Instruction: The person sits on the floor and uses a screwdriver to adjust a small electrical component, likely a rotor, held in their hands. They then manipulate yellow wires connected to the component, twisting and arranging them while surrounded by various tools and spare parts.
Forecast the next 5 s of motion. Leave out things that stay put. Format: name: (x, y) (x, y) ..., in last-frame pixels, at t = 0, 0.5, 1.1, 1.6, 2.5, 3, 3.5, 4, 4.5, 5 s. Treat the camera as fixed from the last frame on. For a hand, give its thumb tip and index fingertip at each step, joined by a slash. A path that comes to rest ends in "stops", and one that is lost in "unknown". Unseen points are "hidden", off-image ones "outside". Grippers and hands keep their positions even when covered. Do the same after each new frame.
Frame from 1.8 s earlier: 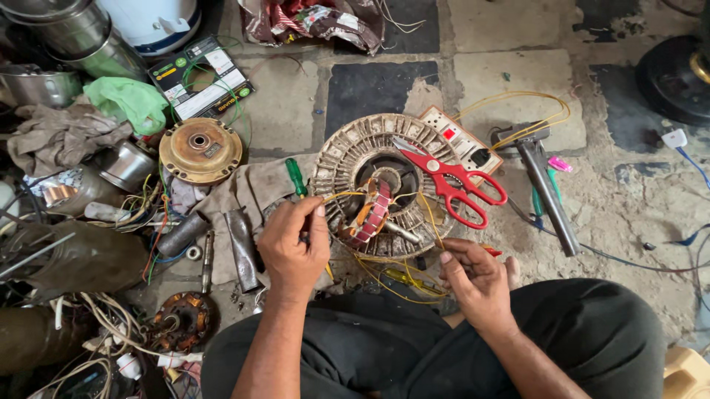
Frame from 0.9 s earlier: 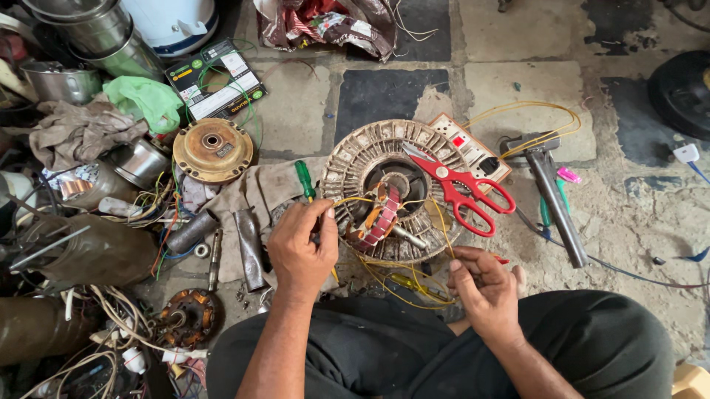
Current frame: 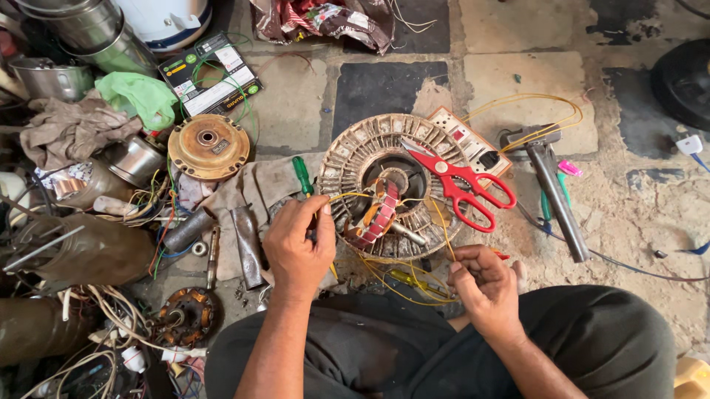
yellow test wires: (445, 229) (445, 231) (445, 231) (443, 231) (443, 232) (441, 231) (443, 232) (444, 231) (445, 245) (393, 269)
left hand: (323, 206)/(323, 197) (324, 206)/(323, 198) (325, 207)/(325, 199) (325, 206)/(324, 200) (324, 208)/(324, 200) (323, 207)/(322, 201) (324, 210)/(325, 202) (322, 206)/(321, 201) (326, 212)/(325, 208) (361, 280)/(358, 279)
right hand: (457, 267)/(454, 258) (455, 267)/(453, 258) (455, 267)/(450, 258) (454, 267)/(451, 257) (454, 266)/(450, 258) (454, 267)/(451, 257) (453, 268)/(450, 258) (453, 264)/(450, 257) (456, 275)/(453, 269) (417, 302)/(420, 299)

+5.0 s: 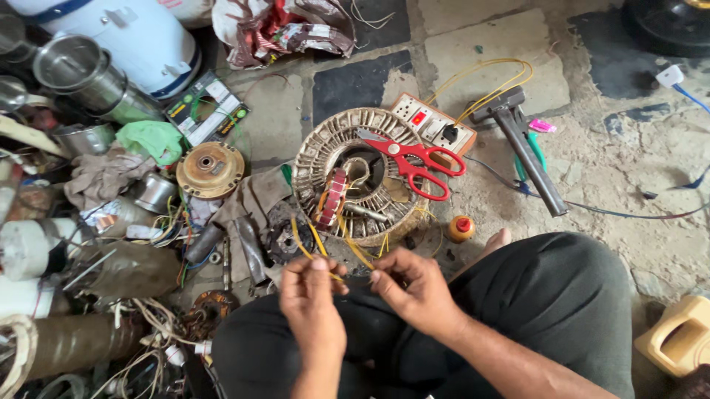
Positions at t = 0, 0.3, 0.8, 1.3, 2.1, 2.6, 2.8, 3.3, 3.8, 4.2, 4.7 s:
yellow test wires: (349, 249) (328, 260) (313, 287) (303, 292) (304, 299) (305, 293) (299, 290) (291, 301) (293, 313) (290, 310) (331, 271)
left hand: (320, 262)/(320, 262) (329, 277)/(330, 274) (298, 277)/(298, 276) (286, 282)/(285, 282) (289, 287)/(288, 286) (292, 280)/(288, 278) (283, 273)/(280, 273) (268, 280)/(266, 277) (265, 288)/(262, 288) (265, 289)/(260, 289) (327, 286)/(327, 284)
right hand: (375, 276)/(379, 273) (355, 291)/(358, 284) (372, 231)/(369, 212) (358, 218)/(359, 210) (369, 220)/(368, 227) (364, 224)/(363, 231) (346, 235)/(346, 240) (408, 334)/(420, 341) (469, 306)/(479, 300) (446, 310)/(446, 294) (343, 313)/(345, 295)

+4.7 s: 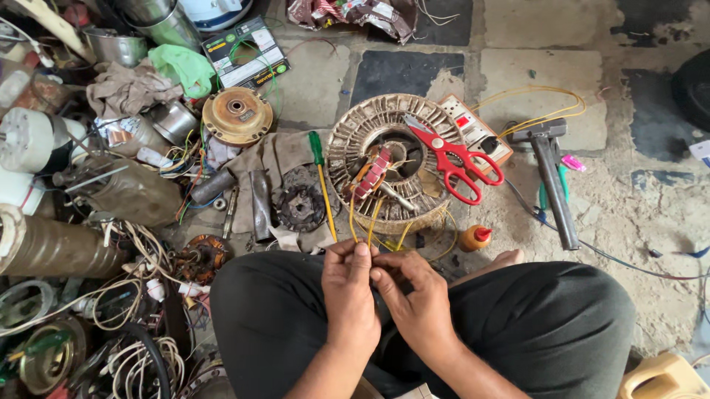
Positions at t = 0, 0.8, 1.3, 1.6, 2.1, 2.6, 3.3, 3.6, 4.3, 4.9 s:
red copper-wound motor stator with shaft: (371, 174) (371, 174) (369, 167) (350, 159) (351, 158) (352, 158) (360, 163) (366, 166) (386, 175) (388, 179)
yellow test wires: (369, 234) (424, 225) (476, 199) (472, 199) (471, 198) (470, 199) (469, 201) (467, 199) (459, 204) (415, 231)
left hand: (361, 247)/(359, 245) (413, 239)/(412, 229) (367, 185)/(351, 165) (345, 171)/(337, 154) (345, 169)/(339, 152) (345, 170)/(338, 152) (359, 180)/(348, 168) (370, 186)/(353, 168) (391, 200)/(367, 174) (411, 244)/(410, 237)
right hand: (373, 275)/(379, 259) (417, 250)/(426, 247) (470, 216)/(471, 215) (466, 218)/(467, 217) (465, 218)/(465, 217) (462, 219)/(462, 217) (463, 221)/(464, 218) (461, 220)/(462, 217) (453, 222)/(455, 221) (416, 257)/(416, 251)

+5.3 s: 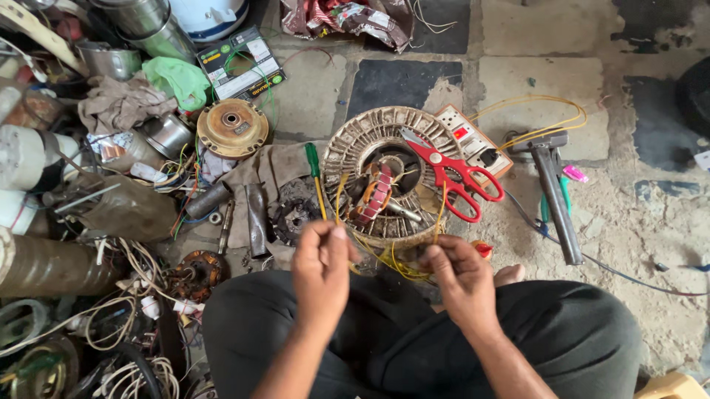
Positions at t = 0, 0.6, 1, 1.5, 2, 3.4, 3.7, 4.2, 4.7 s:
yellow test wires: (437, 225) (436, 210) (433, 209) (433, 207) (434, 209) (433, 209) (434, 208) stops
left hand: (342, 232)/(344, 234) (325, 198)/(327, 189) (321, 196)/(321, 188) (322, 199)/(323, 190) (324, 201)/(324, 191) (323, 200)/(322, 191) (323, 200)/(323, 192) (324, 201)/(323, 192) (318, 199)/(319, 192)
right hand: (434, 250)/(431, 242) (441, 243)/(441, 231) stops

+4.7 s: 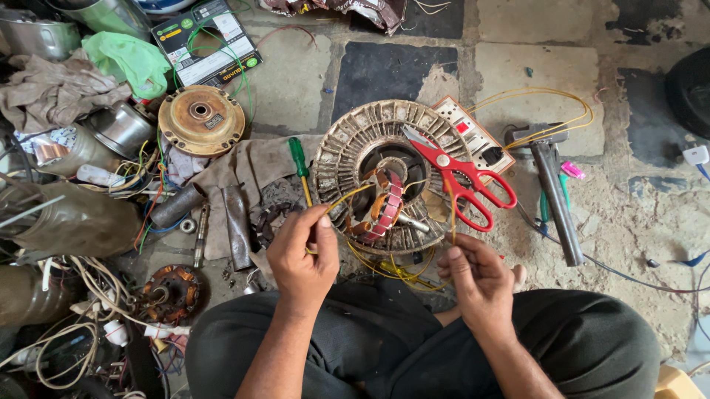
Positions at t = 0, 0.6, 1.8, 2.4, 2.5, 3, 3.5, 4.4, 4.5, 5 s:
red copper-wound motor stator with shaft: (384, 206) (384, 206) (314, 188) (335, 193) (336, 194) (338, 192) (333, 190) (336, 191) stops
yellow test wires: (454, 219) (473, 244) (486, 234) (481, 234) (481, 234) (480, 233) (479, 234) (471, 232) stops
left hand: (322, 216)/(323, 207) (467, 264)/(463, 262) (308, 212)/(301, 202) (329, 215)/(321, 198) (331, 216)/(322, 198) (338, 218)/(323, 195) (339, 217)/(319, 198) (332, 216)/(318, 194) (332, 217)/(317, 194) (338, 219)/(324, 199)
right hand: (454, 253)/(452, 238) (468, 262)/(466, 258) (490, 247)/(490, 244) (486, 246)/(485, 241) (486, 245)/(486, 239) (485, 245)/(484, 240) (483, 243)/(483, 239) stops

